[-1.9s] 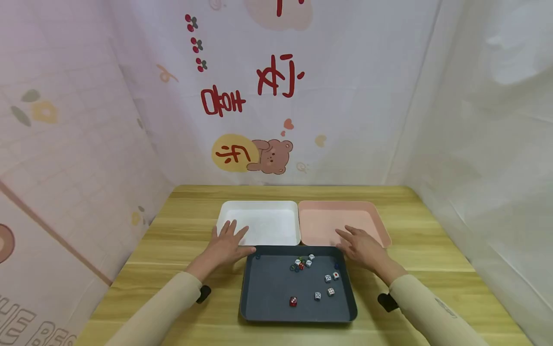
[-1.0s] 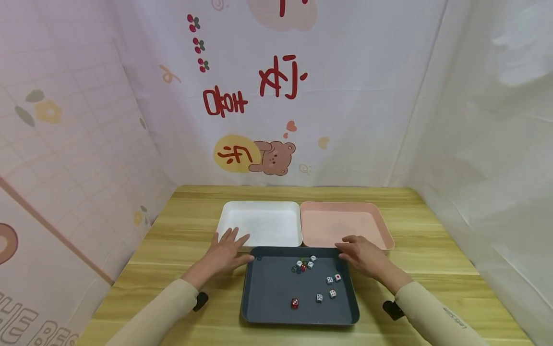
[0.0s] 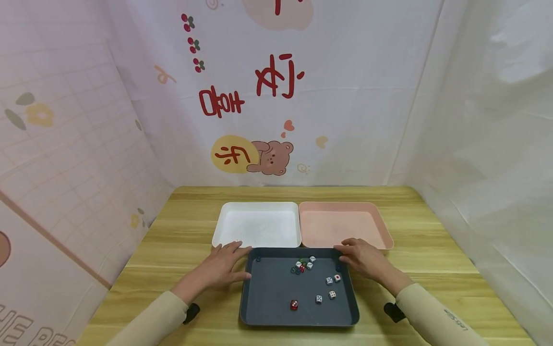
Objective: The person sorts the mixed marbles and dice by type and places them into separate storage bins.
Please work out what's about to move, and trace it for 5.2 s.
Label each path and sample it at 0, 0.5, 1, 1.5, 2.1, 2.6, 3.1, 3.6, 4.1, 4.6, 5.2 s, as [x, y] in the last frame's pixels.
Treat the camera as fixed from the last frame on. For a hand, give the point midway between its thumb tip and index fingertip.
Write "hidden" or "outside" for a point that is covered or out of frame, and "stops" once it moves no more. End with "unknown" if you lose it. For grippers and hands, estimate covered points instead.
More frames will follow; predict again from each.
large red die: [294, 305] [294, 305] [294, 305] [294, 305] [294, 305] [294, 305] [294, 305] [295, 305] [298, 286] [310, 255] [332, 238]
right hand: [339, 254] [339, 255] [338, 254] [328, 256] [308, 276] [298, 291] [293, 306] [292, 309] [298, 289] [312, 257] [335, 242]

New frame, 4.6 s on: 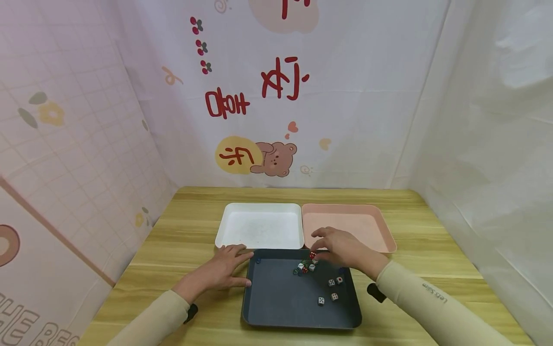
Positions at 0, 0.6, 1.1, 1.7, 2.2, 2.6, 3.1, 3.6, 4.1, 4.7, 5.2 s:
large red die: [313, 256] [335, 240] [350, 239] [358, 240] stops
right hand: [315, 258] [338, 243] [353, 242] [362, 244] [363, 243] [360, 240] [350, 239] [339, 245] [327, 258] [319, 280] [317, 296]

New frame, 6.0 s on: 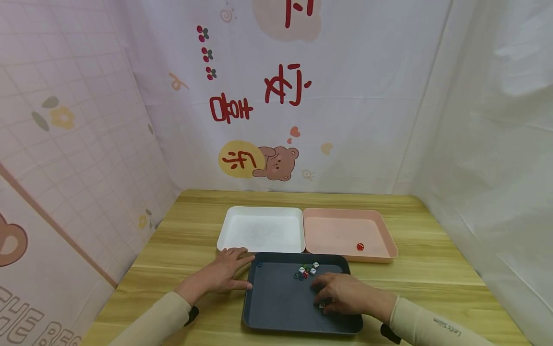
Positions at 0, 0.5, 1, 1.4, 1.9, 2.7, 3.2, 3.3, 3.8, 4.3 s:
white die: [321, 306] [321, 306] [319, 297] [320, 278] [333, 255] [349, 235] [353, 233] [353, 232] [351, 236] [352, 238]
right hand: [320, 311] [320, 311] [318, 300] [320, 283] [333, 258] [350, 238] [355, 235] stops

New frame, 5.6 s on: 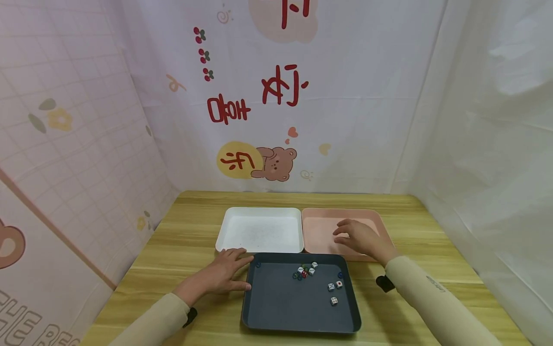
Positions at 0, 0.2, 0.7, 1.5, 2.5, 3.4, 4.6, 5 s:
white die: [334, 301] [334, 301] [334, 301] [334, 301] [334, 300] [330, 292] [333, 271] [336, 263]
right hand: [336, 241] [335, 241] [331, 250] [323, 274] [329, 300] [329, 296] [333, 275] [337, 267]

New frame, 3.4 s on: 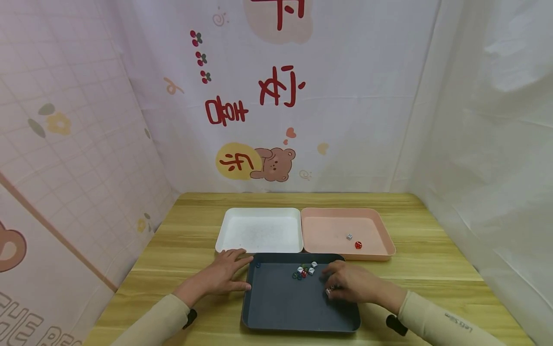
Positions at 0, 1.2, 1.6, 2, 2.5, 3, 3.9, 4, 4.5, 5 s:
white die: [329, 292] [331, 271] [334, 262] [335, 259] [336, 255] [338, 253] [345, 250] [345, 250] [341, 248] [341, 248]
right hand: [328, 296] [332, 275] [335, 267] [336, 263] [338, 259] [339, 257] [346, 254] stops

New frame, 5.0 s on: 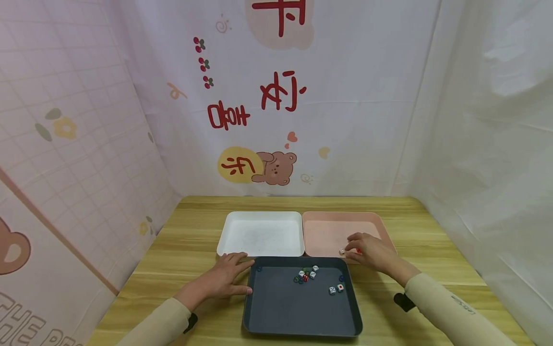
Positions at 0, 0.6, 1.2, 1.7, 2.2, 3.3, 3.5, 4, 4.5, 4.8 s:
white die: [332, 289] [332, 289] [332, 289] [332, 289] [332, 289] [331, 290] [331, 290] [328, 284] [328, 274] [330, 269]
right hand: [348, 256] [342, 260] [338, 268] [333, 277] [329, 288] [329, 294] [328, 294] [326, 286] [327, 277] [329, 272]

